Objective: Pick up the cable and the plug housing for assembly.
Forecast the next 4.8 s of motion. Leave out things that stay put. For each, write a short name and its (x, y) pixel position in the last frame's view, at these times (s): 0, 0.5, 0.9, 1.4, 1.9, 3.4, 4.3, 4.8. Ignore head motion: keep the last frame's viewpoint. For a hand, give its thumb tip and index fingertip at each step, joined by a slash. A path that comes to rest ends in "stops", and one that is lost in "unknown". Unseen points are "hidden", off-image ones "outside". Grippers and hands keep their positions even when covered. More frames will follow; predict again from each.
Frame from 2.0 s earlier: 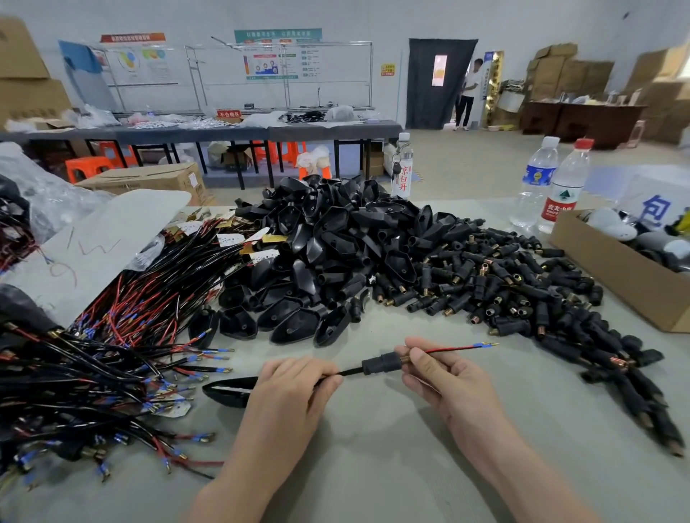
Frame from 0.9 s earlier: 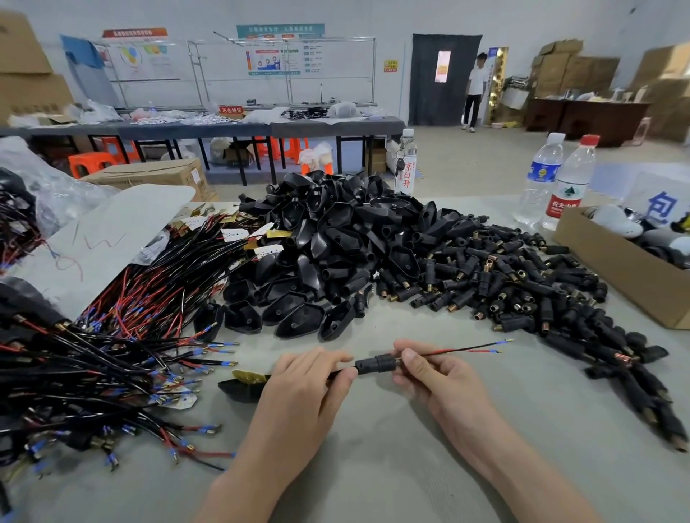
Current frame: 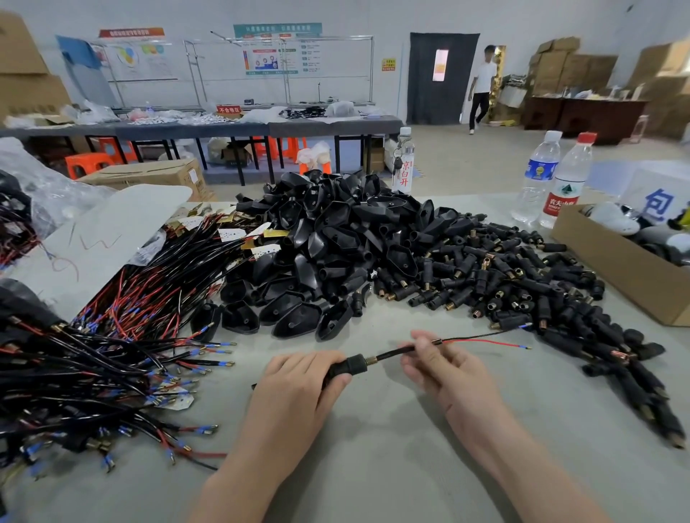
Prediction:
cable assembly with black housing and sleeve: (350, 366) (347, 362) (365, 367) (368, 361) (367, 357) (369, 359) (370, 359) (350, 370)
left hand: (346, 375)/(342, 367) (340, 371)/(338, 363) (355, 383)/(348, 354) (350, 382)/(352, 361) (345, 377)/(344, 356) (355, 380)/(352, 351) (358, 382)/(354, 340) (360, 377)/(348, 347)
right hand: (421, 343)/(409, 337) (491, 320)/(471, 323) (401, 353)/(390, 348) (422, 336)/(406, 339) (399, 350)/(396, 334) (415, 342)/(403, 346) (408, 347)/(420, 349) (396, 360)/(405, 359)

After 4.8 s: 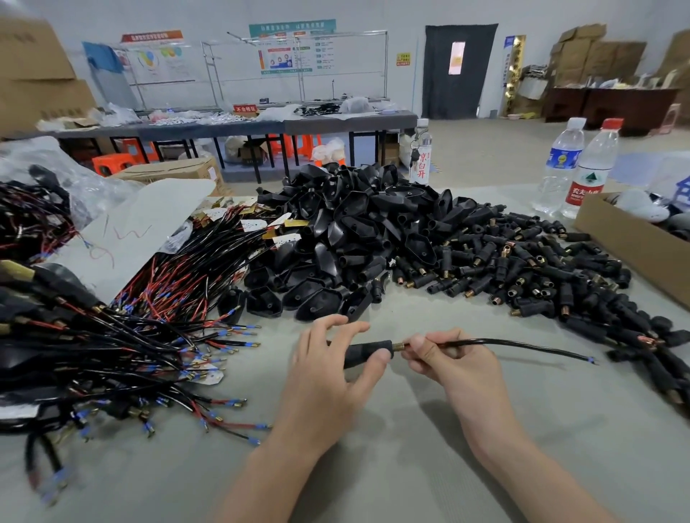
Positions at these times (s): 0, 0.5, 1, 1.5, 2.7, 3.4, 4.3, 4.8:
cable assembly with black housing and sleeve: (369, 352) (319, 345) (38, 293) (65, 291) stops
black cable with red lead and LED board: hidden hidden hidden (175, 260) (201, 184) (255, 303) (235, 305) (281, 309)
black teardrop plug housing: (355, 303) (355, 303) (355, 303) (355, 303) (355, 303) (355, 303) (362, 312) (407, 327)
left hand: (381, 353)/(368, 327) (321, 358)/(311, 341) (9, 267)/outside (211, 313)/(216, 294) (211, 161)/(204, 161) (282, 304)/(291, 296) (271, 302)/(277, 297) (320, 310)/(324, 307)
right hand: (415, 338)/(424, 338) (364, 344)/(350, 348) (177, 332)/(166, 334) (361, 321)/(350, 315) (384, 304)/(369, 297) (376, 311)/(365, 302) (362, 311)/(365, 300) (400, 342)/(390, 326)

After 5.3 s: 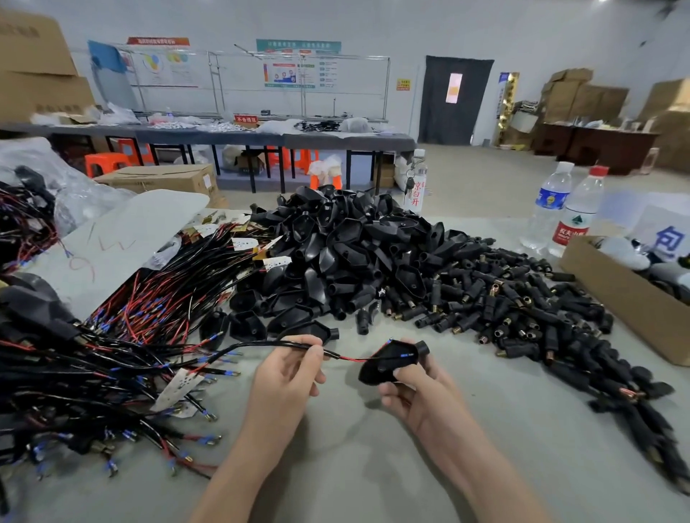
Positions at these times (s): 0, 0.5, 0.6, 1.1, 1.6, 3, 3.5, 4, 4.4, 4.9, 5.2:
black cable with red lead and LED board: (282, 344) (302, 349) (305, 351) (309, 353) (301, 344) (309, 357) (319, 360) (404, 343) (420, 353) (425, 366) (424, 376)
black teardrop plug housing: (390, 362) (403, 355) (403, 355) (404, 351) (399, 351) (367, 366) (351, 372) (335, 357) (334, 354) (321, 358) (315, 372)
left hand: (315, 350)/(320, 346) (332, 357)/(339, 351) (335, 359)/(340, 352) (334, 359)/(344, 355) (318, 352)/(328, 346) (345, 362)/(350, 354) (349, 367)/(355, 353) (331, 348)/(340, 349) (319, 343)/(330, 350) (298, 346)/(310, 343) (272, 349)/(287, 341)
right hand: (389, 374)/(387, 347) (398, 366)/(398, 350) (399, 366)/(399, 351) (401, 364)/(396, 352) (400, 359)/(392, 352) (368, 377)/(362, 356) (393, 359)/(381, 354) (449, 346)/(438, 340) (490, 347)/(479, 337) (513, 349)/(503, 338) (497, 350)/(490, 340)

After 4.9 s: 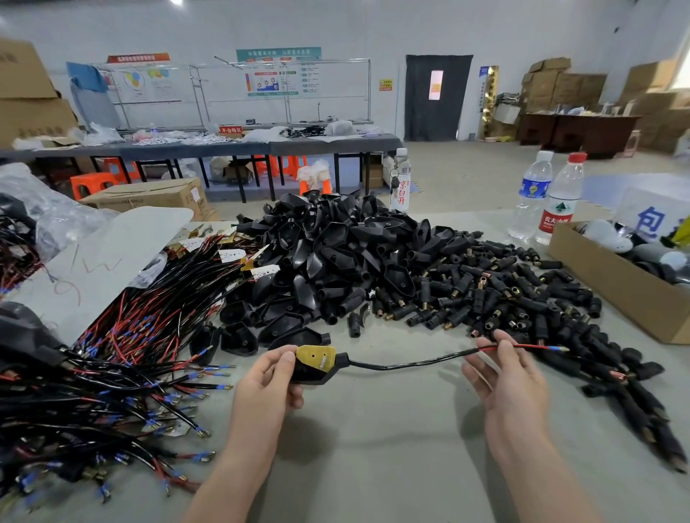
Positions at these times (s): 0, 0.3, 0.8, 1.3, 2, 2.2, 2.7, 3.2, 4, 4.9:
black cable with red lead and LED board: (415, 364) (416, 375) (420, 373) (333, 409) (289, 437) (286, 438) (277, 438) (284, 435) (295, 435) (318, 435)
black teardrop plug housing: (313, 364) (308, 379) (315, 389) (213, 418) (192, 417) (189, 418) (188, 420) (188, 419) (197, 416) (202, 420)
black connector sleeve with brass thread: hidden hidden hidden (419, 319) (419, 319) (419, 319) (420, 324) (421, 376) (398, 399) (381, 389)
left hand: (289, 355)/(300, 350) (263, 359)/(277, 351) (302, 365)/(309, 368) (350, 371)/(356, 360) (348, 376)/(354, 382) (339, 373)/(341, 386) (340, 367)/(339, 380) (345, 372)/(340, 384) (354, 378)/(352, 389) (337, 379)/(343, 395)
right hand: (503, 341)/(493, 330) (488, 343)/(480, 333) (489, 345)/(483, 335) (386, 356)/(369, 360) (391, 350)/(381, 351) (418, 332)/(414, 304) (422, 334)/(422, 322) (419, 379)/(408, 370) (387, 407)/(381, 390) (403, 395)/(379, 374)

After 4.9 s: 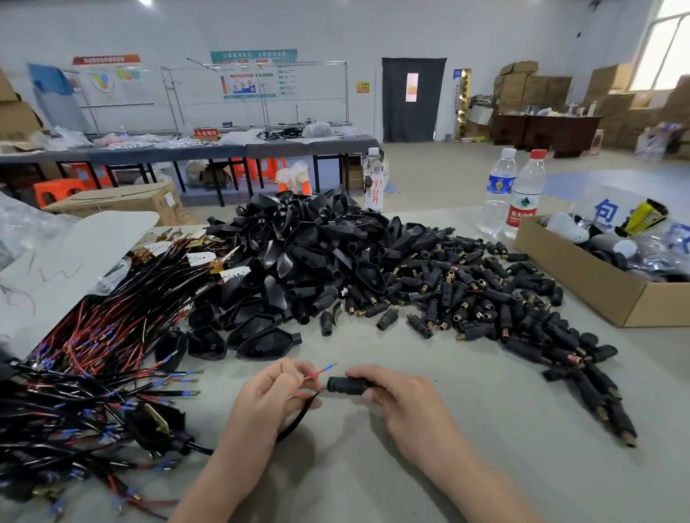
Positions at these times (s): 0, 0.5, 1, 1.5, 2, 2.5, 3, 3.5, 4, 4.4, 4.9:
black cable with red lead and LED board: (282, 435) (286, 435) (284, 438) (291, 426) (289, 429) (282, 429) (272, 434) (287, 432) (296, 408) (296, 405) (293, 400)
black connector sleeve with brass thread: (348, 385) (355, 380) (356, 379) (357, 372) (358, 375) (351, 378) (346, 380) (342, 372) (349, 361) stops
left hand: (302, 377)/(309, 393) (300, 381)/(301, 395) (303, 379)/(298, 393) (302, 366)/(295, 376) (304, 363)/(301, 377) (302, 365)/(294, 385) (309, 369)/(315, 380) (312, 362)/(315, 375) (329, 376)/(327, 362) (324, 379)/(325, 364) (322, 379)/(325, 364)
right hand: (371, 390)/(346, 370) (385, 386)/(351, 373) (388, 385)/(354, 371) (378, 378)/(358, 361) (382, 382)/(358, 364) (375, 384)/(350, 366) (366, 386)/(344, 371) (359, 383)/(344, 360) (368, 366)/(358, 346) (371, 365)/(366, 352) (378, 358)/(364, 350)

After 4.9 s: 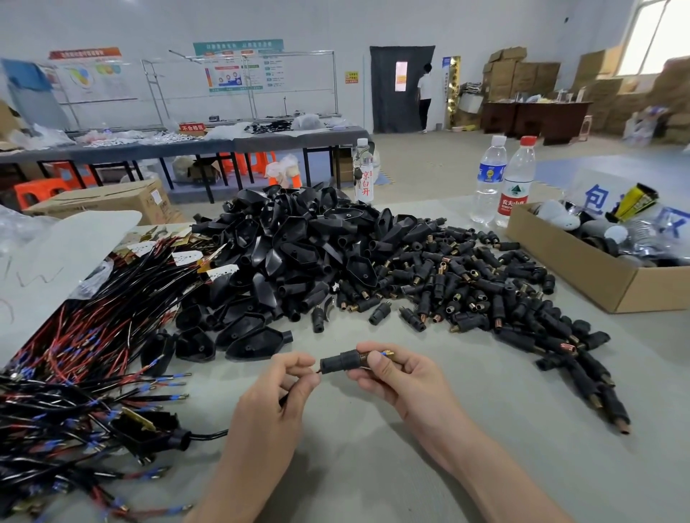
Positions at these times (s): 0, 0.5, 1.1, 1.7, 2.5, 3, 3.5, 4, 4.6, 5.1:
black cable with red lead and LED board: (284, 402) (294, 410) (309, 405) (309, 402) (312, 392) (327, 384) (323, 385) (329, 380) (324, 381) (336, 372)
black teardrop plug housing: (150, 432) (152, 433) (174, 426) (180, 425) (192, 422) (206, 415) (208, 414) (222, 413) stops
black connector sleeve with brass thread: (342, 362) (334, 376) (355, 371) (363, 370) (373, 362) (364, 367) (350, 374) (363, 367) (346, 372) (330, 374)
left hand: (313, 379)/(316, 364) (333, 394)/(333, 376) (337, 398)/(334, 392) (327, 391)/(330, 396) (330, 390)/(320, 384) (325, 387)/(325, 390) (325, 386)/(327, 387) (318, 384)/(321, 387) (326, 389)/(328, 368) (321, 384)/(319, 371)
right hand: (370, 356)/(356, 348) (374, 349)/(359, 352) (404, 331)/(390, 338) (386, 354)/(379, 340) (393, 343)/(387, 338) (386, 346)/(375, 340) (374, 358)/(366, 342) (388, 348)/(385, 326) (377, 350)/(372, 347) (383, 346)/(376, 348)

